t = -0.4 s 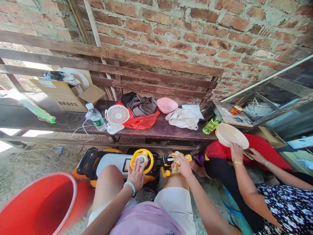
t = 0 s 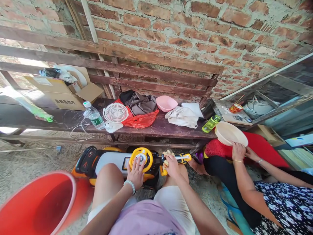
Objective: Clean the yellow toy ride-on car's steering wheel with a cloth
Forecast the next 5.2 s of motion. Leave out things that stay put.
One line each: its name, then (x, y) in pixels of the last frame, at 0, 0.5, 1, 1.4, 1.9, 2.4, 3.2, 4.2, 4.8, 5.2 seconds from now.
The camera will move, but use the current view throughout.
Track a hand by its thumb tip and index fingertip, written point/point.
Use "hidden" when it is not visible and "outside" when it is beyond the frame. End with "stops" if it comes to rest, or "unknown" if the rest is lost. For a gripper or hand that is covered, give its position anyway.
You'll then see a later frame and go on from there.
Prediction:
yellow patterned cloth: (167, 159) (177, 163) (179, 160) (161, 159) (161, 154) (164, 155) (155, 155) (175, 165) (179, 158) (172, 164)
right hand: (171, 166)/(165, 157) (176, 159)/(174, 158) (178, 153)/(178, 153) (160, 161)/(160, 152) (161, 150)/(161, 149) (154, 159)/(154, 158) (158, 159)/(157, 155) (180, 163)/(180, 162) (170, 172)/(168, 167) (173, 169)/(171, 165)

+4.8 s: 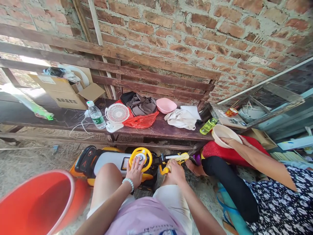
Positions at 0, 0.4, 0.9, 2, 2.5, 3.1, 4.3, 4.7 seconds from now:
yellow patterned cloth: (177, 159) (171, 164) (172, 164) (179, 152) (170, 157) (174, 155) (173, 164) hidden
right hand: (168, 172)/(167, 167) (171, 169)/(170, 165) (173, 167)/(172, 163) (180, 153)/(179, 151) (167, 157)/(168, 156) (172, 154)/(172, 154) (171, 165)/(173, 162) unknown

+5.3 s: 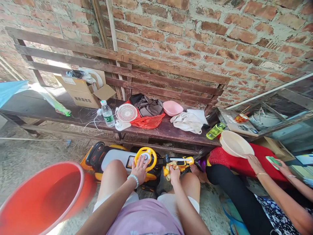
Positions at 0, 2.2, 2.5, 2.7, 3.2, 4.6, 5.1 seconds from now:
yellow patterned cloth: hidden (162, 163) (166, 167) (164, 156) (169, 165) (142, 155) (152, 160)

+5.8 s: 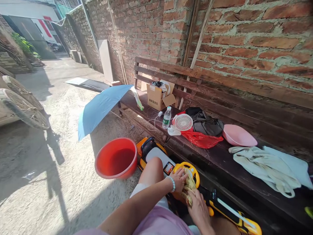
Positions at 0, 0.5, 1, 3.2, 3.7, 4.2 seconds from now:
yellow patterned cloth: (189, 187) (187, 186) (186, 182) (179, 179) (183, 172) (189, 188)
left hand: (185, 186)/(188, 174) (180, 192)/(187, 172) unknown
right hand: (192, 202)/(186, 191) (189, 196)/(184, 187) (187, 192)/(184, 183) (183, 191)/(177, 186) (183, 180)/(179, 171) (191, 194)/(186, 189)

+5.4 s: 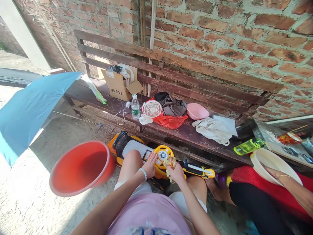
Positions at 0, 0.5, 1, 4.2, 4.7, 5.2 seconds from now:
yellow patterned cloth: (170, 164) (154, 154) (162, 164) (174, 164) (159, 173) (166, 172)
left hand: (159, 167)/(158, 152) (146, 154)/(153, 156) (158, 161)/(156, 153) (161, 165)/(160, 158) unknown
right hand: (168, 165)/(169, 161) (154, 157)/(151, 153) (166, 173)/(162, 169) (173, 159)/(174, 160) (158, 167)/(157, 167) (166, 166)/(167, 166)

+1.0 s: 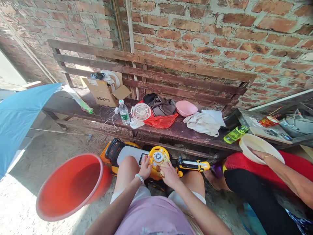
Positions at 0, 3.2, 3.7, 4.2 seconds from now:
yellow patterned cloth: (158, 166) (170, 164) (156, 175) (163, 173)
left hand: (154, 163)/(152, 155) (157, 167)/(156, 160) unknown
right hand: (164, 174)/(159, 170) (168, 159)/(170, 159) (155, 169)/(154, 170) (162, 167)/(164, 167)

